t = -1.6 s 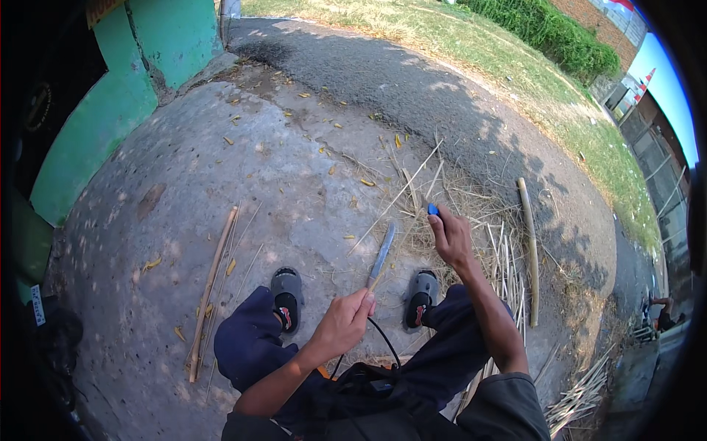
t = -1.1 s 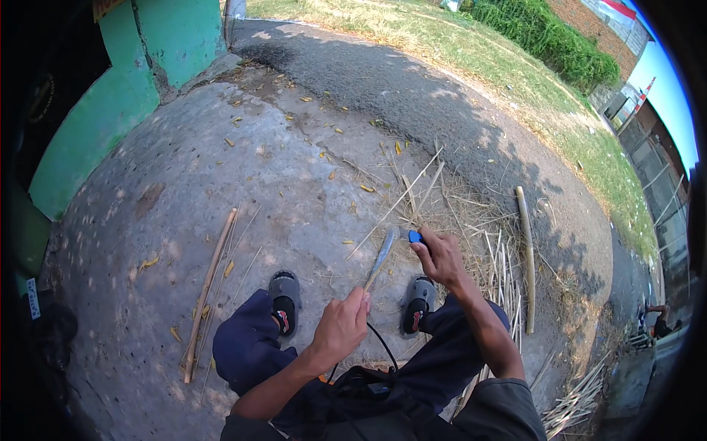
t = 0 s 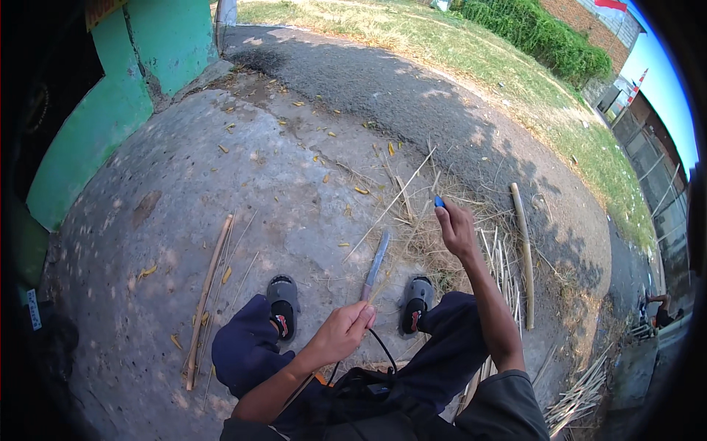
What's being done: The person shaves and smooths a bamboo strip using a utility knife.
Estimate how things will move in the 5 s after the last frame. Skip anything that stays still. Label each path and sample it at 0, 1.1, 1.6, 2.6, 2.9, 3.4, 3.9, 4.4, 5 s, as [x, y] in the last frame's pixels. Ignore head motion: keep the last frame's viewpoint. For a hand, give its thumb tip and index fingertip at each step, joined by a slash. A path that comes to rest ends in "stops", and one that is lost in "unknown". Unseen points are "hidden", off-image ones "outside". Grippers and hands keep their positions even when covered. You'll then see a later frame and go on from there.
blue utility knife: [441, 205] [468, 201] [501, 195] [554, 238] [548, 234] [553, 237] [508, 211] [451, 236] [403, 272]
thin bamboo strip: [345, 329] [361, 310] [383, 310] [397, 178] [394, 152] [375, 251] [360, 288] [361, 280] [349, 310]
left hand: [373, 308]/[367, 328] [373, 294]/[375, 309] [384, 310]/[387, 307] [250, 216]/[236, 229] [243, 214]/[234, 227] [177, 275]/[171, 260] [403, 276]/[396, 264] [382, 268]/[380, 265] [375, 282]/[378, 286]
right hand: [437, 209]/[443, 212] [446, 197]/[444, 198] [487, 184]/[483, 183] [547, 221]/[554, 213] [540, 217]/[543, 210] [541, 226]/[540, 222] [484, 210]/[482, 202] [438, 243]/[439, 234] [391, 281]/[403, 270]

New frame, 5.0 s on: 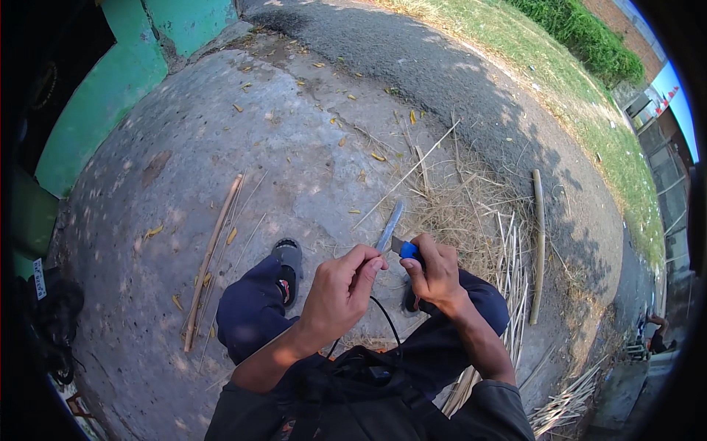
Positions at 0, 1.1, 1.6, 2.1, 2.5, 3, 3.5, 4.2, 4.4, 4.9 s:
blue utility knife: [411, 251] [468, 193] [471, 201] [398, 253] [401, 247] [411, 238] [417, 229] [527, 166] [503, 189] [478, 208]
thin bamboo strip: [345, 290] [352, 286] [345, 283] [343, 282] [340, 282] [344, 282] [344, 282] [347, 291] [342, 284] [361, 283]
left hand: [377, 262]/[380, 265] [378, 264]/[378, 266] [373, 260]/[373, 268] [367, 256]/[369, 269] [367, 258]/[368, 271] [370, 259]/[371, 271] [370, 256]/[371, 271] [370, 267]/[368, 281] [370, 260]/[369, 270] [387, 266]/[384, 270]
right hand: [396, 260]/[410, 250] [462, 197]/[468, 205] [465, 207]/[463, 215] [388, 260]/[404, 254] [391, 255]/[407, 250] [400, 248]/[414, 245] [406, 240]/[421, 236] [518, 176]/[512, 191] [501, 187]/[492, 208] [450, 206]/[446, 210]

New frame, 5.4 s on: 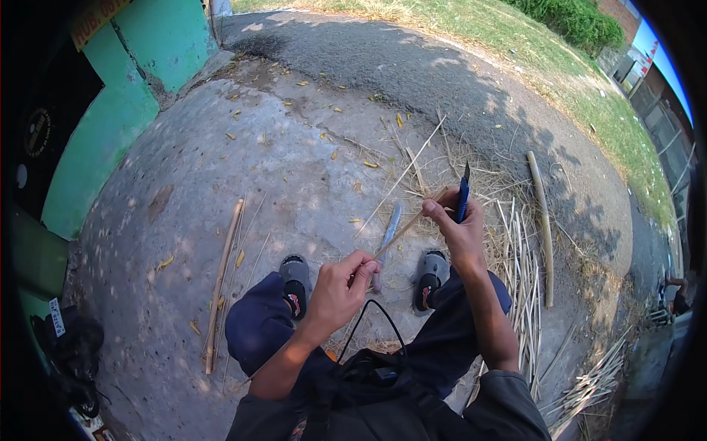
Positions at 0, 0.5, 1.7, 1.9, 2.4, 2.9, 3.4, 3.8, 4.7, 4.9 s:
blue utility knife: [462, 201] [416, 231] [481, 187] [424, 211] [395, 249] [396, 253] [497, 189] [473, 199] [479, 197] [471, 201]
thin bamboo strip: [350, 282] [345, 284] [337, 281] [332, 279] [338, 287] [340, 289] [339, 291] [347, 289] stops
left hand: [373, 263]/[376, 269] [366, 262]/[370, 279] [358, 259]/[365, 270] [353, 254]/[357, 262] [365, 261]/[371, 273] [368, 267]/[371, 283] [372, 278]/[376, 288] [371, 272]/[375, 279] [375, 272]/[378, 279] [373, 267]/[377, 276]
right hand: [425, 205]/[432, 208] [408, 236]/[414, 229] [485, 184]/[468, 197] [425, 214]/[425, 214] [384, 259]/[396, 248] [382, 263]/[400, 253] [509, 174]/[488, 184] [454, 195]/[443, 192] [459, 197]/[446, 189] [450, 203]/[443, 194]

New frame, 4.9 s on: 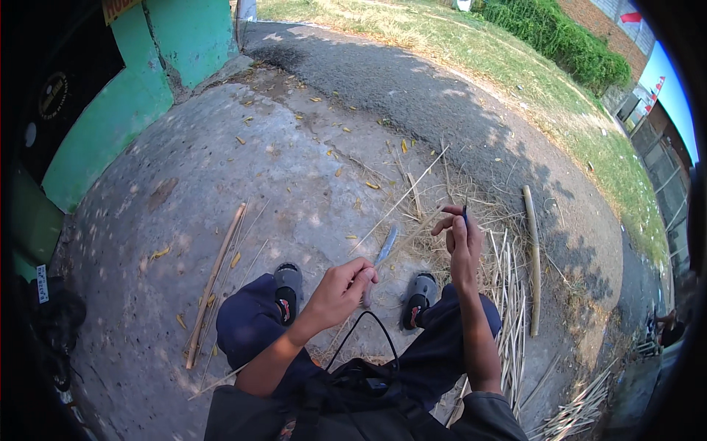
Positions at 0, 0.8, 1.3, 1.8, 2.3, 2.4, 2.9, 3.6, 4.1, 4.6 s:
blue utility knife: [465, 220] [441, 228] [427, 222] [414, 237] [407, 251] [411, 249] [472, 217] [421, 260] [411, 250] [404, 243]
thin bamboo strip: [347, 289] [349, 297] [327, 296] [331, 296] [337, 298] [337, 299] [321, 293] [331, 135] [326, 134] [291, 144]
left hand: [372, 272]/[374, 281] [375, 280]/[376, 286] [353, 273]/[351, 272] [357, 275]/[354, 274] [364, 277]/[365, 274] [366, 278]/[368, 276] [355, 274]/[353, 273] [356, 205]/[357, 184] [369, 220]/[375, 213] [350, 217]/[353, 213]
right hand: [446, 221]/[440, 213] [422, 231]/[433, 234] [413, 224]/[426, 224] [399, 241]/[415, 239] [390, 256]/[406, 251] [393, 255]/[411, 249] [473, 203]/[456, 208] [401, 273]/[399, 264] [387, 261]/[385, 253] [378, 253]/[375, 248]

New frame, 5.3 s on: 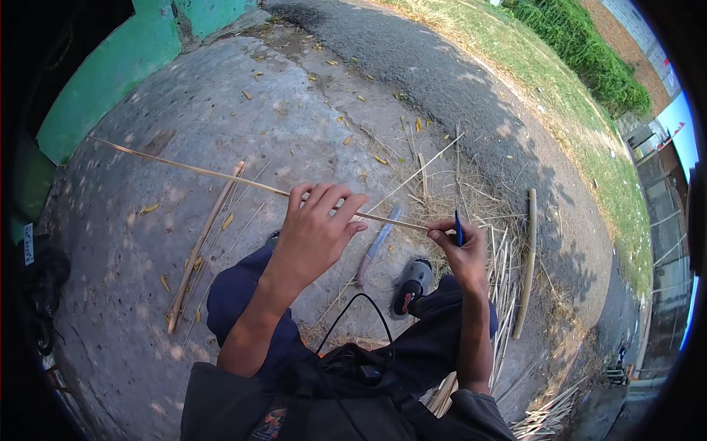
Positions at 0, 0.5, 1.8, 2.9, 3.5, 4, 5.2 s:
blue utility knife: [458, 233] [442, 221] [479, 211] [534, 200] [449, 229] [467, 229] [410, 240]
thin bamboo strip: [276, 191] [338, 238] [345, 249] [327, 252] [278, 230] [285, 204] [308, 58]
left hand: [367, 221]/[360, 209] [373, 225]/[371, 231] [381, 243]/[384, 249] [364, 243]/[362, 251] [355, 225]/[355, 226] [375, 224]/[371, 214] [346, 195]/[350, 187]
right hand: [430, 232]/[430, 226] [441, 225]/[440, 227] [474, 213]/[473, 223] [529, 202]/[512, 217] [428, 231]/[435, 227] [447, 229]/[449, 225] [387, 244]/[379, 243]

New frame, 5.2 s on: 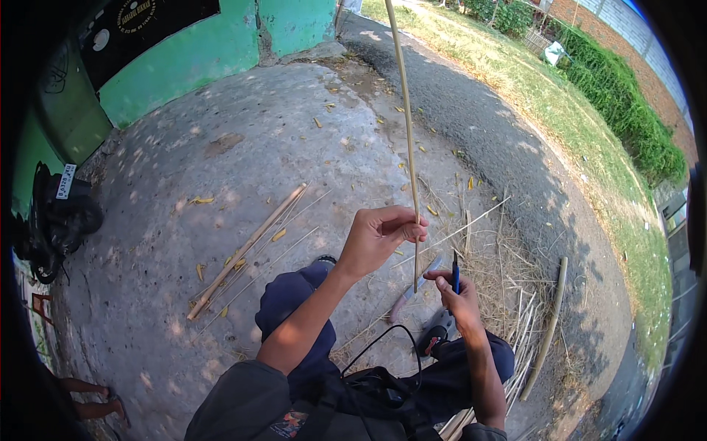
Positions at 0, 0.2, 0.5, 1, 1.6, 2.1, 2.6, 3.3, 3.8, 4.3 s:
blue utility knife: [455, 279] [481, 266] [513, 261] [532, 266] [518, 267] [470, 267] [473, 262] [461, 267] [494, 263] [490, 268]
thin bamboo strip: [408, 115] [496, 161] [545, 213] [558, 239] [514, 250] [495, 235] [493, 241] [496, 245] [502, 246] [506, 251]
left hand: [419, 229]/[423, 224] [427, 253]/[431, 249] [427, 275]/[431, 271] [414, 267]/[418, 266] [430, 262]/[428, 253] [433, 255]/[431, 255] [436, 262]/[435, 260] stops
right hand: [437, 279]/[429, 278] [460, 264]/[454, 251] [497, 248]/[492, 233] [520, 248]/[515, 236] [500, 254]/[497, 248] [462, 267]/[468, 264] [458, 265]/[468, 269] [455, 270]/[467, 273] [482, 263]/[488, 270] [485, 267]/[490, 271]

